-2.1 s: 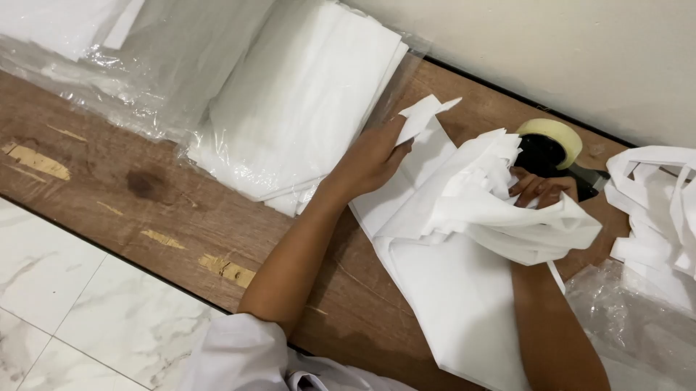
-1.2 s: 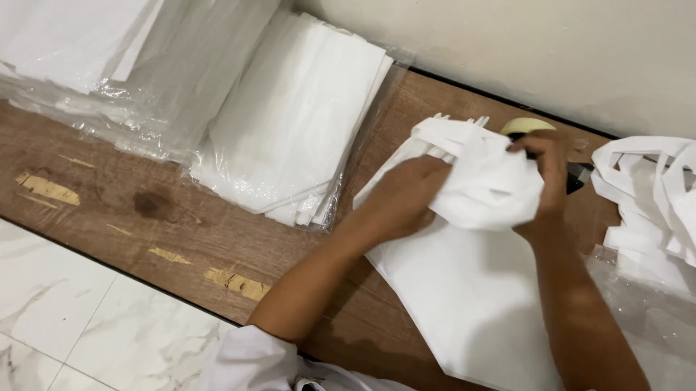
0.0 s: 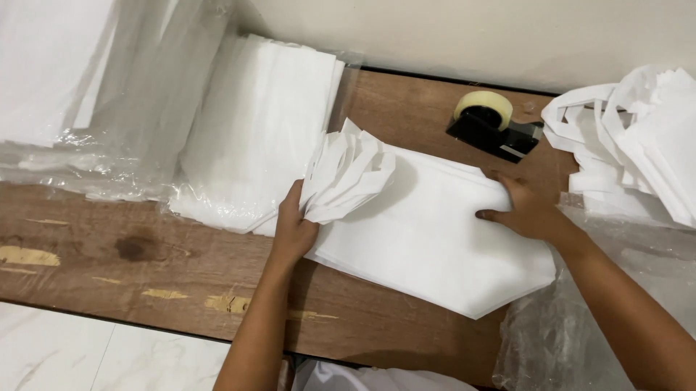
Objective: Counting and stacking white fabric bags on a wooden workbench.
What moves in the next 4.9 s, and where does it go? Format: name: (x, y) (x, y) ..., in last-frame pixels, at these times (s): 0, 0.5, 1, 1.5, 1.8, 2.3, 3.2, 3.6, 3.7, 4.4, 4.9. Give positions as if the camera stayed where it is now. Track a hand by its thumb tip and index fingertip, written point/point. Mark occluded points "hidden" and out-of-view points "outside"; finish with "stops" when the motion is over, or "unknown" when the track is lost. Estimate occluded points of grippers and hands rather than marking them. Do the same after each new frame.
stack of white fabric bags: (424, 223) (455, 219) (432, 218) (437, 206) (434, 204) (435, 209) (440, 207) (434, 212) (437, 211) (441, 211) (451, 195)
left hand: (312, 209)/(321, 188) (345, 227)/(349, 190) (349, 222)/(341, 183) (345, 229)/(329, 195) (348, 218)/(329, 184) (345, 226)/(326, 191) (347, 229)/(334, 188) (348, 239)/(334, 199) (349, 243)/(331, 198) (345, 240)/(345, 210) (346, 203)/(358, 182)
right hand: (477, 212)/(488, 171) (517, 195)/(519, 157) (491, 188)/(489, 154) (434, 289)/(425, 244) (435, 288)/(424, 248) (411, 160)/(405, 147) (386, 171)/(385, 151) (433, 163)/(434, 148) (471, 175)/(474, 162) (494, 205)/(503, 181) (499, 196)/(512, 160)

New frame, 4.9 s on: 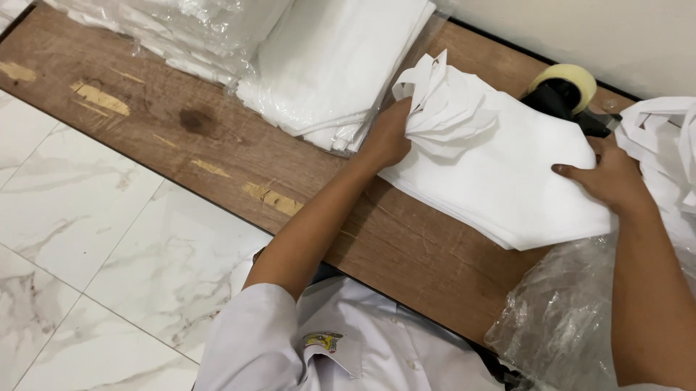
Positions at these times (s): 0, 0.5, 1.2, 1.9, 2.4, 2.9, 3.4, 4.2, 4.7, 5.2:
stack of white fabric bags: (500, 163) (481, 162) (473, 159) stops
left hand: (400, 133)/(419, 116) (384, 130)/(396, 91) (425, 203)/(420, 124) (425, 198)/(413, 135) (349, 165)/(375, 111) (343, 110)/(357, 94) (377, 149)/(375, 107) (519, 210)/(515, 195) (501, 245)/(532, 213) (505, 238)/(527, 207)
right hand: (553, 167)/(577, 140) (532, 163)/(555, 134) (531, 160)/(552, 131) (451, 122)/(454, 87) (415, 117)/(423, 97) (413, 117)/(423, 96) (410, 111)/(422, 90) (658, 128)/(660, 114) outside outside

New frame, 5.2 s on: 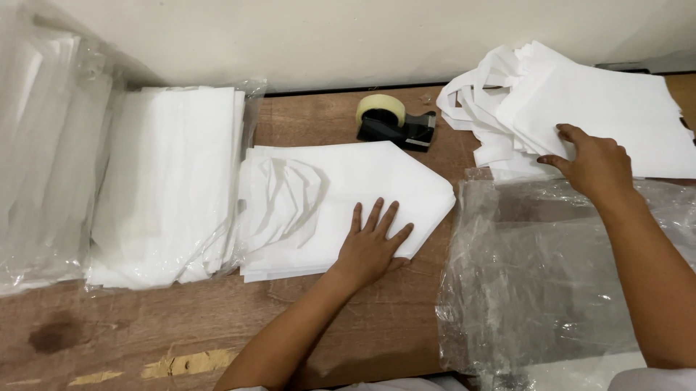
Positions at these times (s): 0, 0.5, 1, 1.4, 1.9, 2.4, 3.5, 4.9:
thin bunch of white fabric bags: (598, 114) (598, 114) (609, 115) (690, 70) outside outside (566, 161) (510, 224)
left hand: (409, 262)/(411, 224) (409, 262)/(411, 224) (409, 262)/(412, 224) (411, 261)/(413, 223) (409, 262)/(412, 223) (443, 221)/(423, 181) (480, 48)/(471, 39) (426, 184)/(430, 179)
right hand: (540, 158)/(560, 131) (655, 101)/(651, 100) (604, 162)/(596, 150) outside unknown

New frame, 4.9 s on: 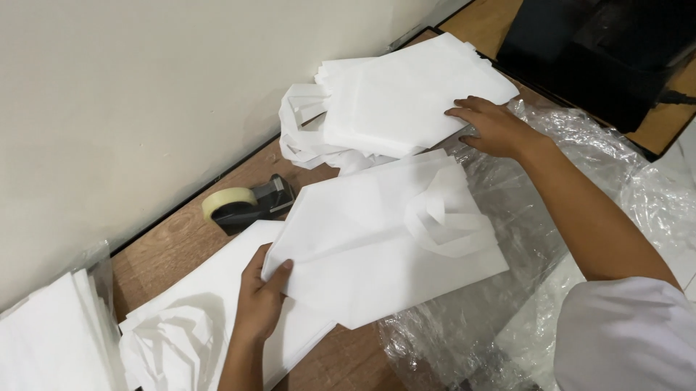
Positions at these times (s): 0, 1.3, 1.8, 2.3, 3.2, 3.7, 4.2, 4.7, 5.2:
thin bunch of white fabric bags: (386, 239) (237, 258) (239, 239) (240, 227) (216, 287) (234, 315) (230, 333) (248, 314) (252, 308)
left hand: (288, 260)/(292, 249) outside (216, 390)/(188, 384) (248, 376)/(206, 374) (247, 377)/(215, 367) outside outside (214, 345)/(175, 344) (211, 342)/(171, 340)
right hand: (465, 141)/(449, 113) (353, 147)/(356, 135) unknown

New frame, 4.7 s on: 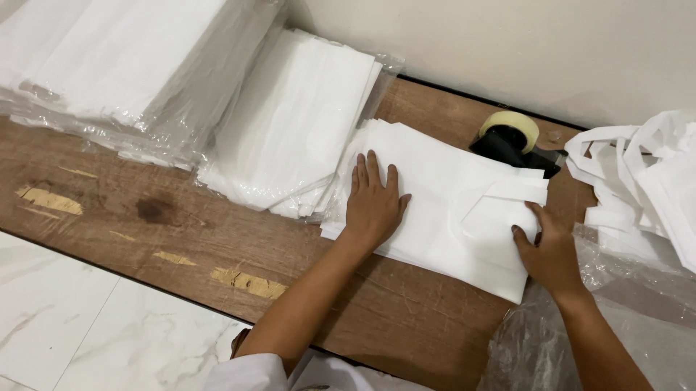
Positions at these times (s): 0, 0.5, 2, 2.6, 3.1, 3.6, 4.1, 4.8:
thin bunch of white fabric bags: (446, 206) (448, 206) (448, 205) (451, 207) (452, 206) (451, 202) (447, 196) (436, 173)
left hand: (407, 195)/(390, 166) (411, 192)/(388, 162) (402, 183)/(378, 152) (440, 240)/(431, 189) (439, 238)/(430, 188) (476, 294)/(472, 242) (477, 263)/(481, 245) (404, 199)/(413, 190)
right hand: (516, 230)/(528, 203) (517, 225)/(525, 206) (518, 230)/(525, 212) (528, 226)/(530, 210) (518, 266)/(550, 228) (519, 245)/(538, 212) (521, 242)/(532, 204) (536, 249)/(555, 230)

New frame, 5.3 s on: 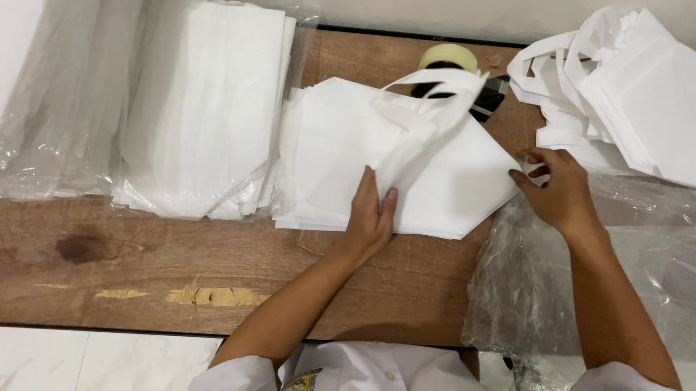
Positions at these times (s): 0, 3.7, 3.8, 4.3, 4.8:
thin bunch of white fabric bags: (386, 136) (433, 144) (418, 143) (400, 160) (383, 152)
left hand: (394, 188)/(396, 167) (303, 129)/(262, 99) (302, 132)/(249, 94) (293, 136)/(291, 122) (450, 242)/(471, 180)
right hand: (514, 173)/(523, 153) (646, 165)/(685, 106) (620, 169)/(657, 110) (519, 166)/(499, 145) (480, 167)/(495, 152)

